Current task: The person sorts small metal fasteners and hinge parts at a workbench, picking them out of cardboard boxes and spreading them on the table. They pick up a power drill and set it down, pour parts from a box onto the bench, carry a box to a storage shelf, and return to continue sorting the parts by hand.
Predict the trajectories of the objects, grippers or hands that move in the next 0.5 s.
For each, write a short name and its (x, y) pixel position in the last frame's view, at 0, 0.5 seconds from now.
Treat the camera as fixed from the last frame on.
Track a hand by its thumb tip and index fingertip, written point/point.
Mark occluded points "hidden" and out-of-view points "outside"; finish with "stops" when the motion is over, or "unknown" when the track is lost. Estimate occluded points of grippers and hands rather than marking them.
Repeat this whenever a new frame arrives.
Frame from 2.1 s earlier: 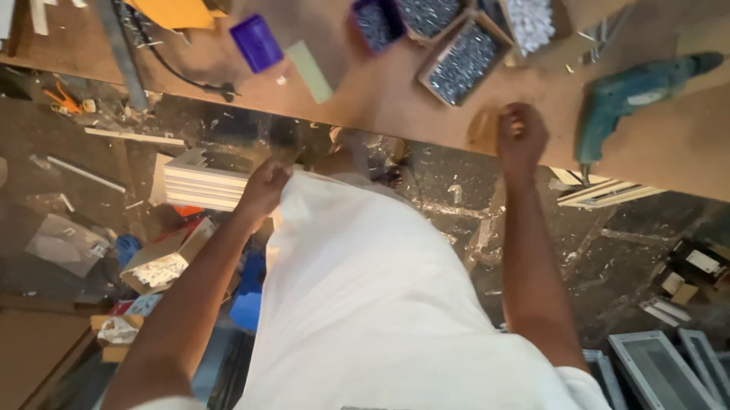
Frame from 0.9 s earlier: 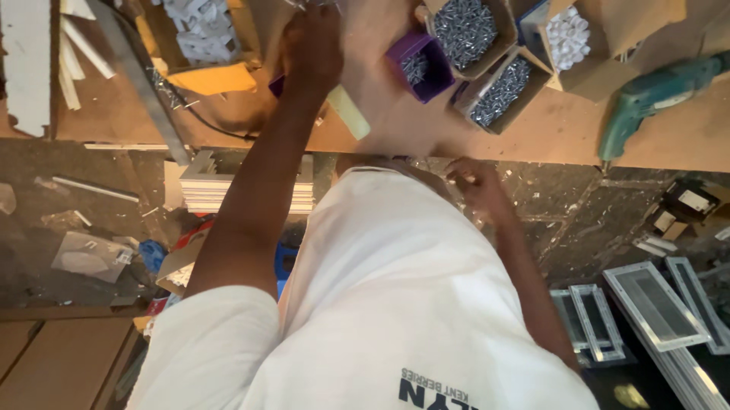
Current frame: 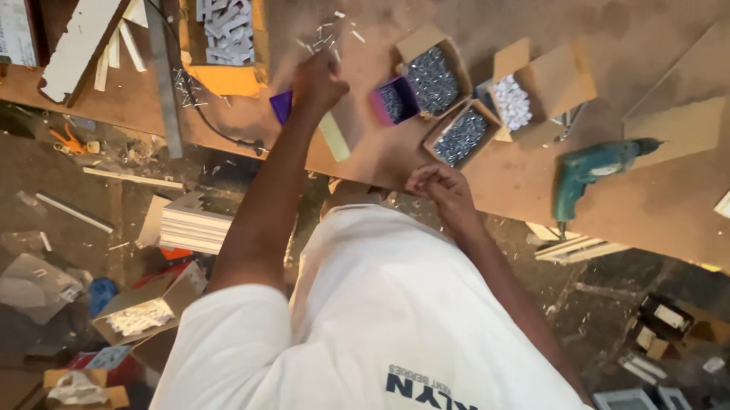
left hand: (342, 82)/(335, 70) (392, 173)/(386, 158)
right hand: (423, 182)/(417, 176) (395, 155)/(384, 154)

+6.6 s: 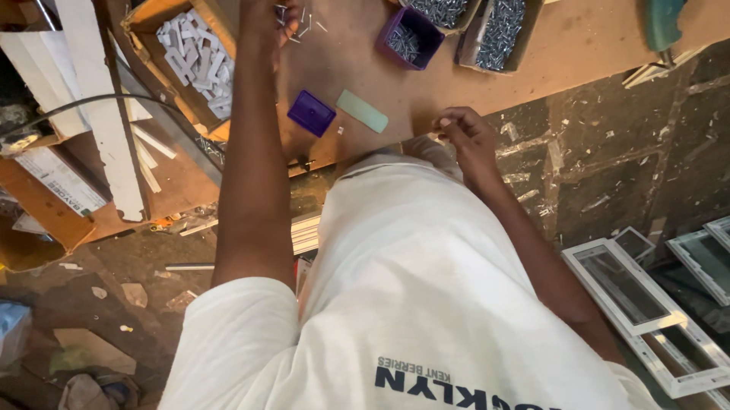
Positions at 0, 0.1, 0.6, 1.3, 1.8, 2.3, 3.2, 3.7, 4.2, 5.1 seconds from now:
bunch of small loose screws: (297, 23) (305, 24) (307, 23) (301, 25) (313, 22) (318, 21) hidden hidden hidden hidden
left hand: outside (302, 5)/(290, 6) (301, 8)/(292, 6) outside outside/(299, 2) (311, 12)/(317, 9) (432, 28)/(423, 28) unknown

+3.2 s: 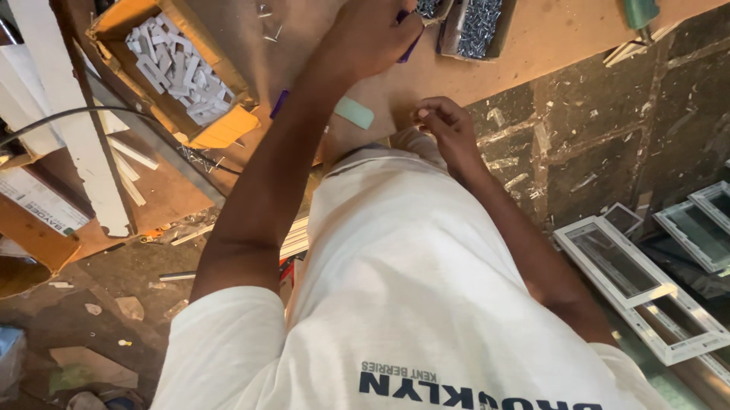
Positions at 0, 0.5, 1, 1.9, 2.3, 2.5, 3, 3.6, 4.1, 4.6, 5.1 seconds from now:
bunch of small loose screws: hidden hidden hidden hidden (298, 14) (381, 23) hidden hidden hidden hidden hidden
right hand: (423, 113)/(418, 109) (422, 114)/(418, 109) (422, 116)/(419, 112) (421, 116)/(417, 111) (435, 108)/(430, 104) (449, 89)/(442, 86) (477, 95)/(470, 94) (418, 102)/(409, 102) (435, 94)/(426, 95) (427, 99)/(417, 99) (347, 168)/(345, 168)

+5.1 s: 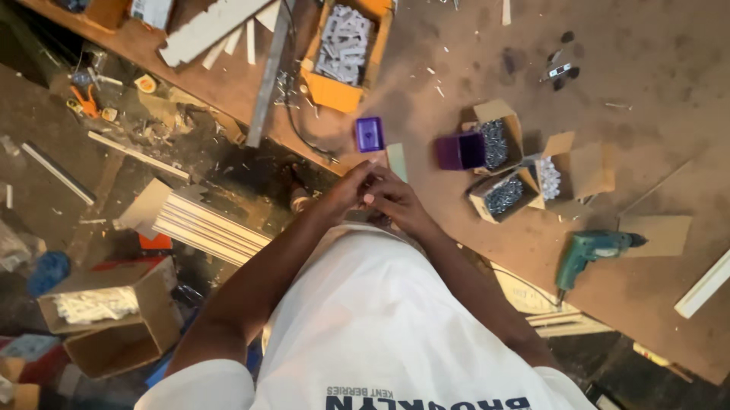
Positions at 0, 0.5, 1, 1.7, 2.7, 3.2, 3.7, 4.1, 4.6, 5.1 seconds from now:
orange cardboard box of white plastic parts: (344, 48) (344, 48) (412, 67) (423, 57) stops
left hand: (371, 161)/(390, 177) (321, 104)/(315, 92) (390, 60)/(394, 54) (289, 118)/(286, 114) (304, 124)/(296, 129) (331, 72)/(320, 58) outside (313, 18)/outside outside outside
right hand: (369, 198)/(364, 199) (342, 178)/(336, 173) (354, 190)/(349, 189) (344, 188)/(340, 187) (347, 179)/(344, 177) (347, 170)/(344, 170) (367, 165)/(360, 162) (429, 95)/(410, 76) (404, 175)/(389, 165) (402, 184)/(392, 179)

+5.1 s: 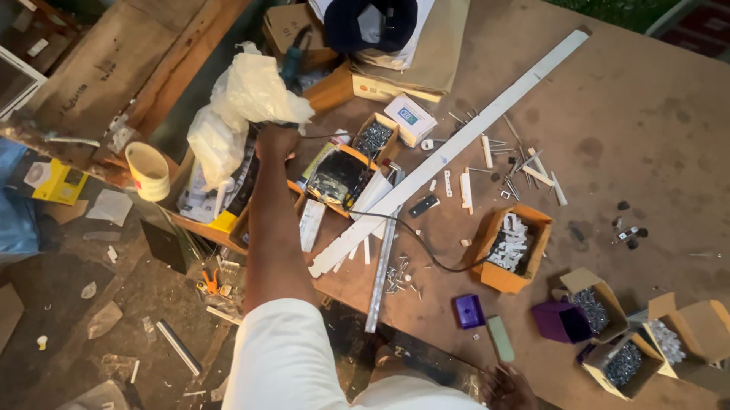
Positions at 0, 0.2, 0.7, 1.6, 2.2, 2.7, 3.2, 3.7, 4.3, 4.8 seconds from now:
teal power drill with black cord: (291, 71) (300, 85) (476, 171) (601, 383) outside outside outside outside outside outside
left hand: (296, 138)/(292, 145) (322, 138)/(319, 147) (436, 254)/(419, 231) outside (416, 356)/(419, 334) unknown
right hand: (511, 360)/(497, 353) (508, 358)/(494, 348) (604, 367)/(579, 349) outside/(629, 369) outside outside outside outside outside outside

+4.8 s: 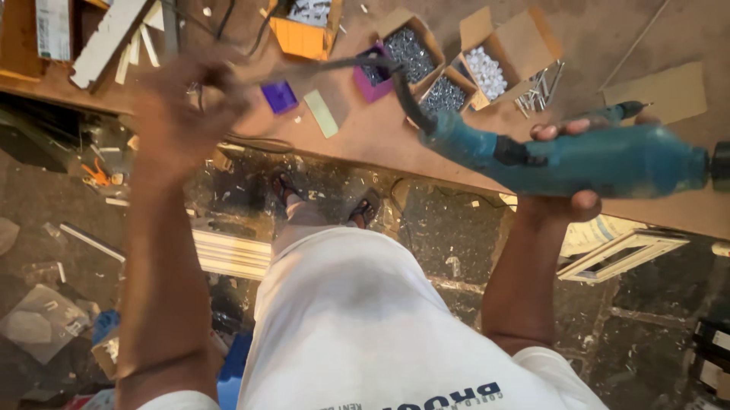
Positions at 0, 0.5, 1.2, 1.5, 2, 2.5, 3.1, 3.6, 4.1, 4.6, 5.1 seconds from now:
teal power drill with black cord: (593, 162) (612, 210) (578, 201) (568, 175) (522, 81) (351, 130) (431, 87) (377, 69) (370, 47) (309, 46) (365, 16)
left hand: (237, 101)/(227, 62) (358, 177)/(373, 144) (354, 228)/(338, 203) (335, 155)/(323, 126) (210, 93)/(200, 79) (325, 56)/(305, 34) (282, 38)/(254, 18) (323, 33)/(308, 28) (267, 6)/outside outside outside
right hand: (583, 201)/(617, 124) (571, 254)/(709, 198) (587, 242)/(642, 193) (582, 213)/(610, 130) (496, 78)/(545, 19) (372, 149)/(363, 93) (435, 53)/(413, 17) (367, 109)/(395, 40) (375, 1)/outside (297, 75)/(319, 1) outside

